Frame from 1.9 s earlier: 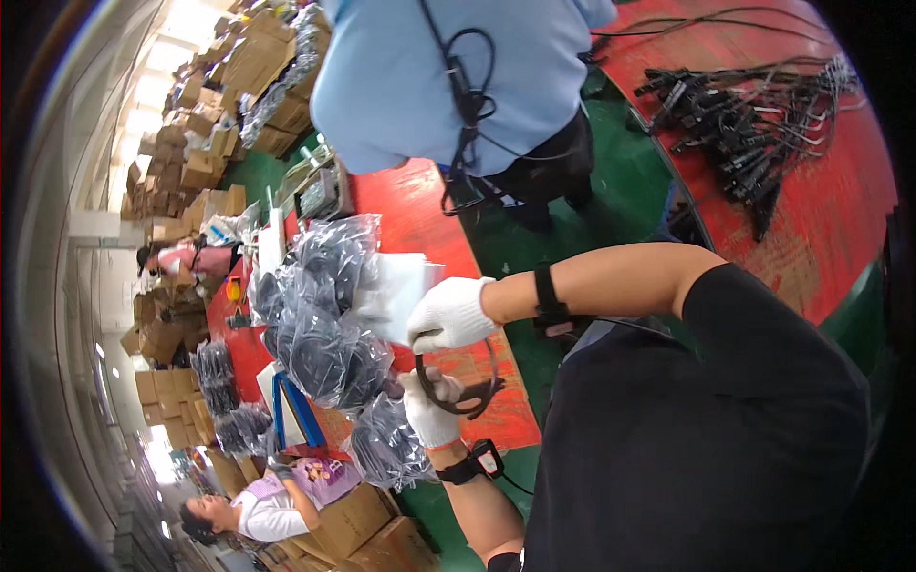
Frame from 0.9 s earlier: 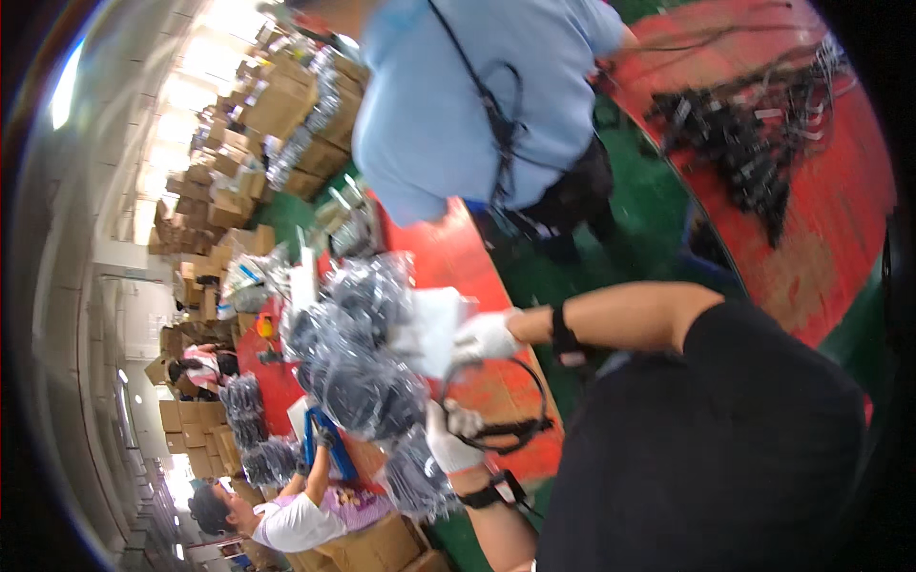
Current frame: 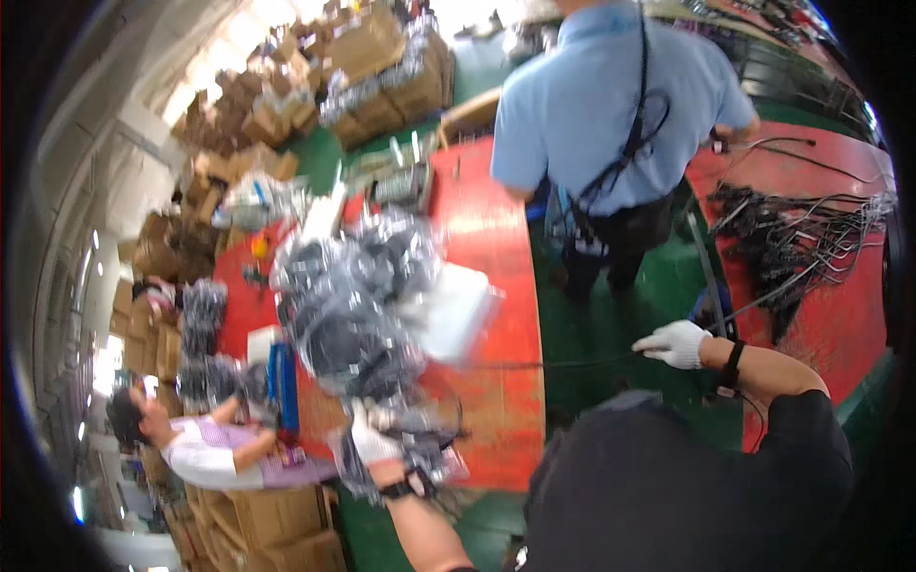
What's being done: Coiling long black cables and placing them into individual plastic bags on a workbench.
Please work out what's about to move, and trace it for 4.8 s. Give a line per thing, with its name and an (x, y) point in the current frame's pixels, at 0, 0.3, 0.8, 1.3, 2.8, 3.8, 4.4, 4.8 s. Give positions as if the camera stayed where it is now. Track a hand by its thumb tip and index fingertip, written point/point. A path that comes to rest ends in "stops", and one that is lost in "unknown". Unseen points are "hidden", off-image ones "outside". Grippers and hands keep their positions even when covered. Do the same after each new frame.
long black cable with clamp: (415, 408) (453, 372) (545, 383) (465, 411) (459, 391) (426, 422) (514, 344) (590, 372)
left hand: (349, 400)/(365, 414) (397, 369)/(420, 373) (478, 364)/(506, 388) (387, 409)/(402, 418) (381, 382)/(408, 394) (346, 432)/(361, 456) (442, 335)/(491, 332) (552, 349)/(542, 371)
right hand: (647, 355)/(636, 348) (550, 425)/(533, 418) (522, 332)/(509, 329) (670, 388)/(646, 383) (593, 420)/(578, 412) (658, 337)/(641, 328) (582, 377)/(574, 370) (584, 315)/(565, 308)

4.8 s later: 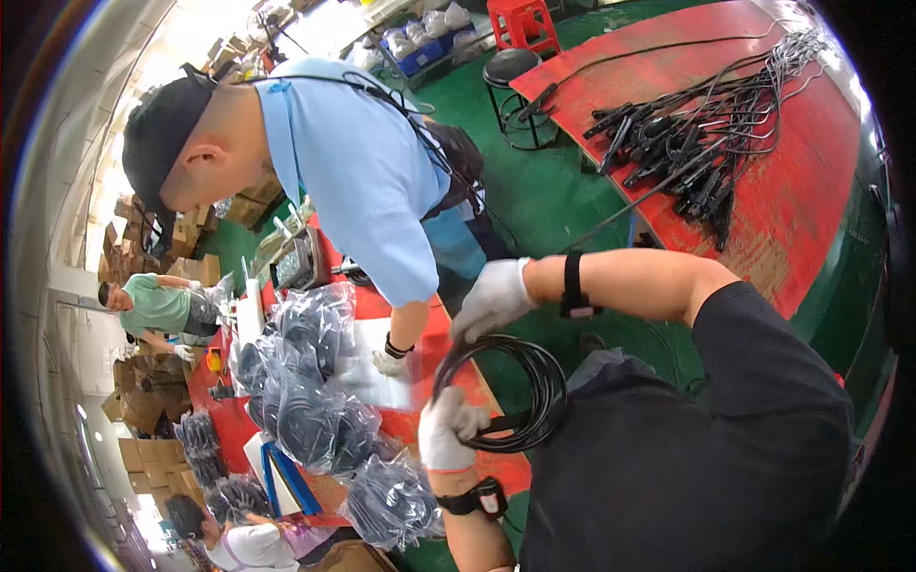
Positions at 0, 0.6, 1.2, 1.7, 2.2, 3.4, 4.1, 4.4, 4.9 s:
long black cable with clamp: (501, 393) (398, 439) (486, 418) (412, 469) (429, 400) (407, 399) (596, 304) (575, 354) (398, 469)
left hand: (450, 389)/(451, 412) (340, 455)/(362, 462) (445, 422)/(448, 439) (365, 496)/(379, 506) (404, 416)/(425, 412) (346, 421)/(355, 436) (522, 250)/(569, 253) (543, 344)/(544, 351) (342, 492)/(362, 488)
right hand: (473, 340)/(457, 337) (546, 422)/(522, 420) (440, 412)/(423, 413) (594, 333)/(579, 328) (484, 431)/(478, 423) (568, 360)/(560, 349) (578, 284)/(577, 273) (585, 282)/(572, 270) (548, 356)/(544, 346)

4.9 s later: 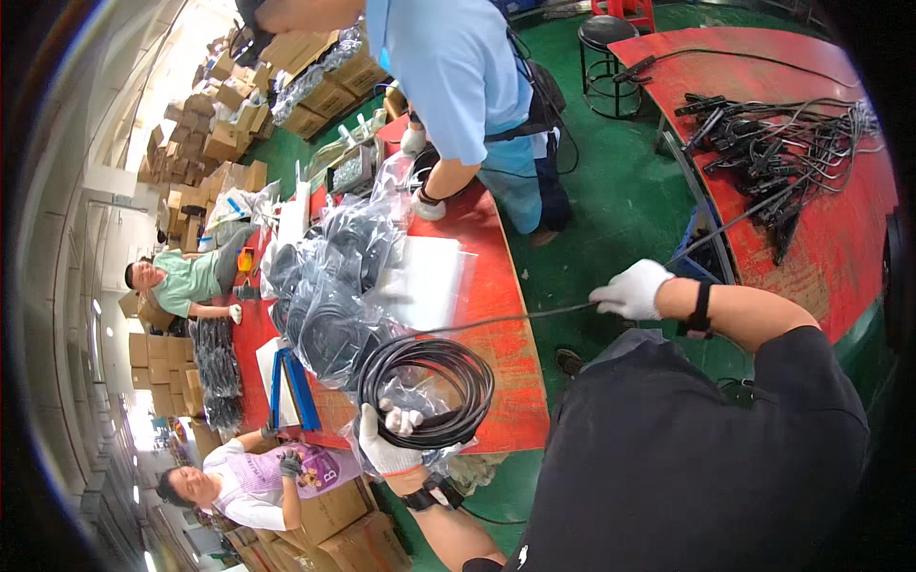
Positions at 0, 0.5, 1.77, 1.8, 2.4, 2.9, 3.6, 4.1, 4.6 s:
long black cable with clamp: (426, 392) (460, 327) (497, 327) (501, 322) (575, 339) (485, 414) (484, 389) (531, 327) (524, 370)
left hand: (358, 407)/(382, 405) (397, 320)/(409, 333) (459, 333)/(464, 335) (472, 326)/(477, 329) (560, 343)/(555, 321) (432, 458)/(437, 439) (445, 414)/(447, 405) (521, 351)/(518, 327) (531, 378)/(522, 371)
right hand: (604, 310)/(600, 300) (626, 353)/(619, 341) (608, 344)/(603, 332) (594, 346)/(592, 334) (559, 333)/(548, 309) (581, 263)/(580, 257) (571, 354)/(562, 348) (532, 354)/(524, 334) (547, 363)/(536, 367)

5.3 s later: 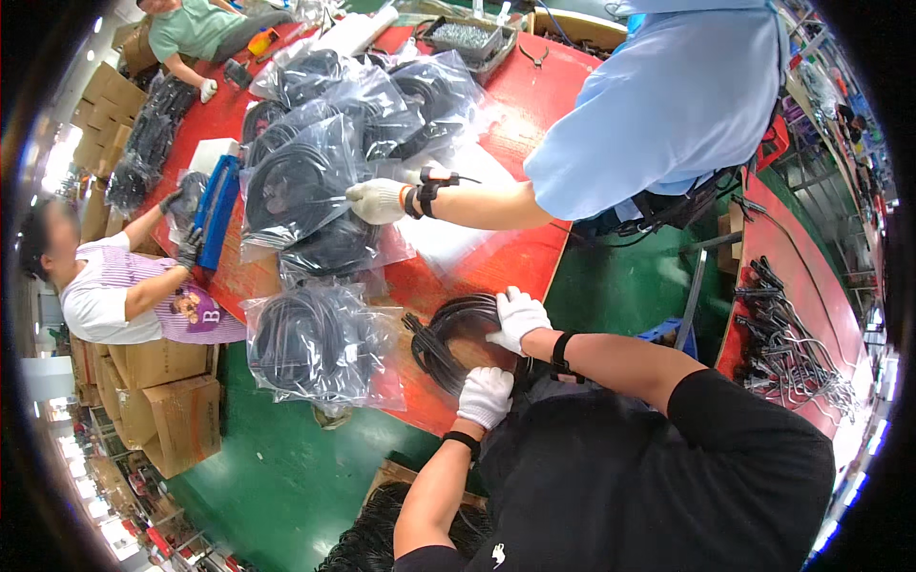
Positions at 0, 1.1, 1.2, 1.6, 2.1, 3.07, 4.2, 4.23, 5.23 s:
long black cable with clamp: (467, 345) (482, 354) stops
left hand: (510, 395)/(504, 385) (457, 310)/(437, 300) (458, 307)/(437, 296) (442, 274)/(430, 270) (445, 259)/(440, 255) (441, 255)/(438, 255) (451, 270)/(439, 258) (449, 266)/(438, 258) (453, 256)/(433, 243)
right hand: (492, 336)/(504, 303) (492, 325)/(491, 304) (494, 323)/(492, 301) (498, 318)/(504, 298) (544, 292)/(545, 291) (739, 364)/(750, 364) (456, 246)/(462, 258) (456, 248)/(464, 259) (481, 242)/(478, 228)

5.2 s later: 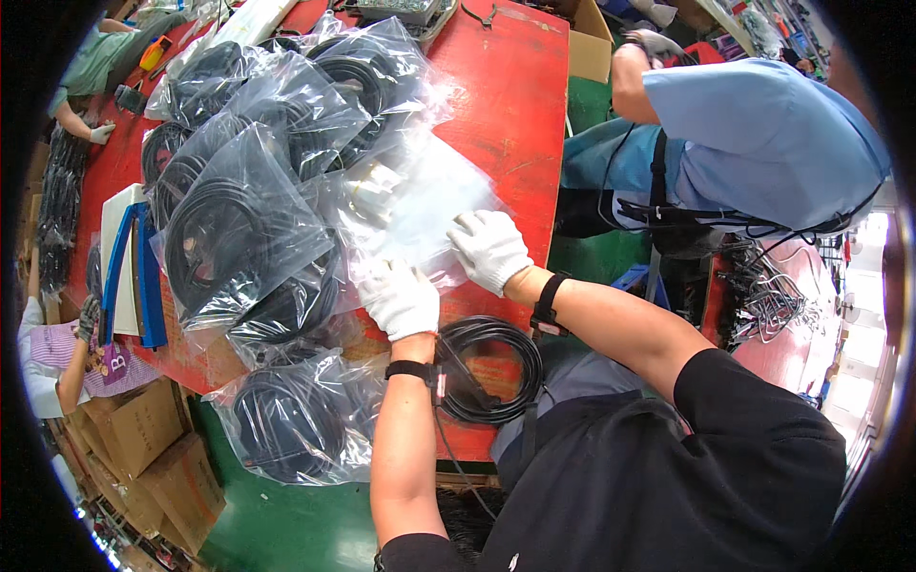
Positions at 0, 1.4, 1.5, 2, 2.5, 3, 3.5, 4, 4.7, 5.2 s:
clear plastic bag: (426, 222) (427, 302) (426, 307) (437, 316) (449, 304) (426, 296) (423, 293) (424, 306) (439, 321) (435, 323)
left hand: (429, 271)/(402, 260) (414, 358)/(416, 360) (415, 361)/(417, 362) (410, 364)/(441, 356) (427, 365)/(433, 361) (418, 328)/(417, 356) (415, 325)/(410, 352) (417, 356)/(412, 361) (429, 380)/(431, 384) (427, 381)/(432, 385)
right hand: (460, 250)/(454, 235) (466, 314)/(476, 319) (464, 319)/(472, 324) (488, 282)/(489, 306) (500, 301)/(495, 297) (480, 299)/(490, 301) (481, 296)/(489, 299) (486, 298)/(490, 300) (497, 302)/(493, 295) (499, 301)/(494, 293)

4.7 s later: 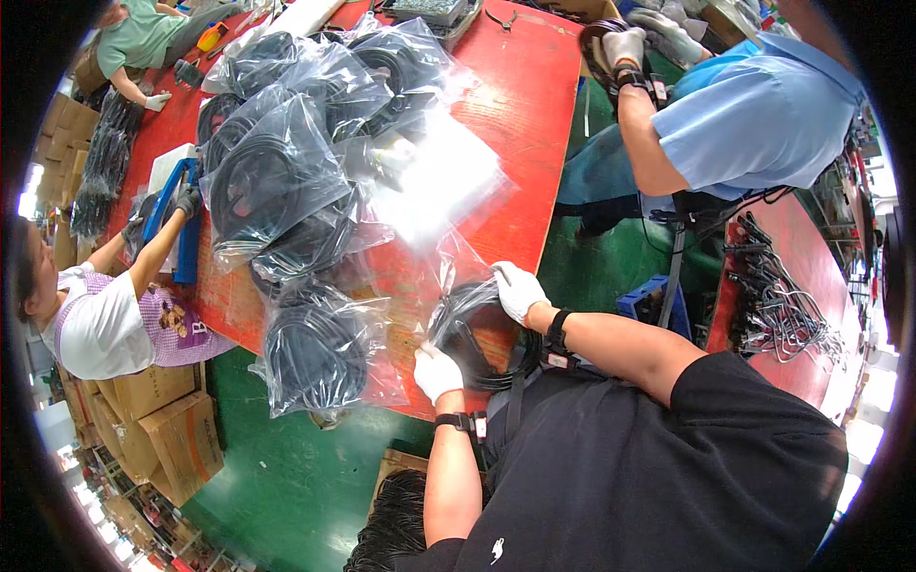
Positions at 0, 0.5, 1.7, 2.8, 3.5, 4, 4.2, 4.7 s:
long black cable with clamp: (484, 333) (485, 334) (483, 338) (475, 335) (459, 413) (296, 361) (301, 325) (301, 325)
clear plastic bag: (441, 286) (438, 290) (460, 302) (468, 319) (449, 428) (305, 369) (309, 330) (309, 330)
left hand: (426, 342)/(428, 350) (425, 345)/(431, 352) (440, 368)/(440, 370) (448, 391)/(453, 395) (346, 450)/(371, 460) (328, 398)/(338, 398) (338, 383)/(338, 381) (369, 316)/(368, 302)
right hand: (496, 272)/(494, 267) (499, 271)/(496, 266) (518, 297)/(525, 301) (537, 361)/(541, 356) (456, 293)/(466, 312) (372, 315)/(380, 307) (422, 311)/(427, 302) (637, 303)/(637, 305)

